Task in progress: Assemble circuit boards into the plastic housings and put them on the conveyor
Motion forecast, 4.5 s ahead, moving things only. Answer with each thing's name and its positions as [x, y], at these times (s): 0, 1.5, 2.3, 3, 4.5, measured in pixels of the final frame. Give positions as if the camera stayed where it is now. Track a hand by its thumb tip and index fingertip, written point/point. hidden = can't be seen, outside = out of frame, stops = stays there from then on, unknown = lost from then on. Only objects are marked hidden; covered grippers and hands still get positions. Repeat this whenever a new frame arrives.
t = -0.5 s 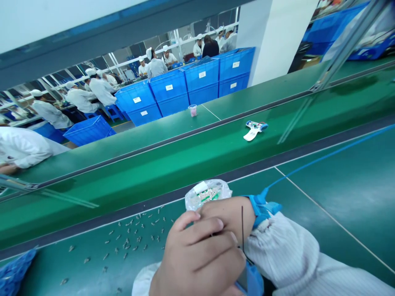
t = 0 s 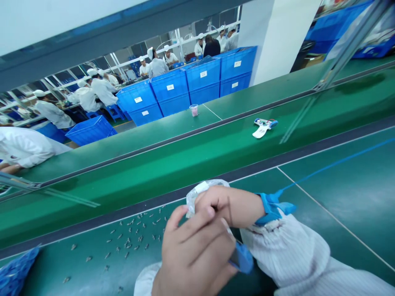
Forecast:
white and blue plastic housing: [241, 257] [203, 216] [206, 220] [207, 206] [274, 158]
left hand: [236, 254]/[232, 243] [192, 218]/[194, 196] [202, 223]/[205, 196] [206, 224]/[190, 190] outside

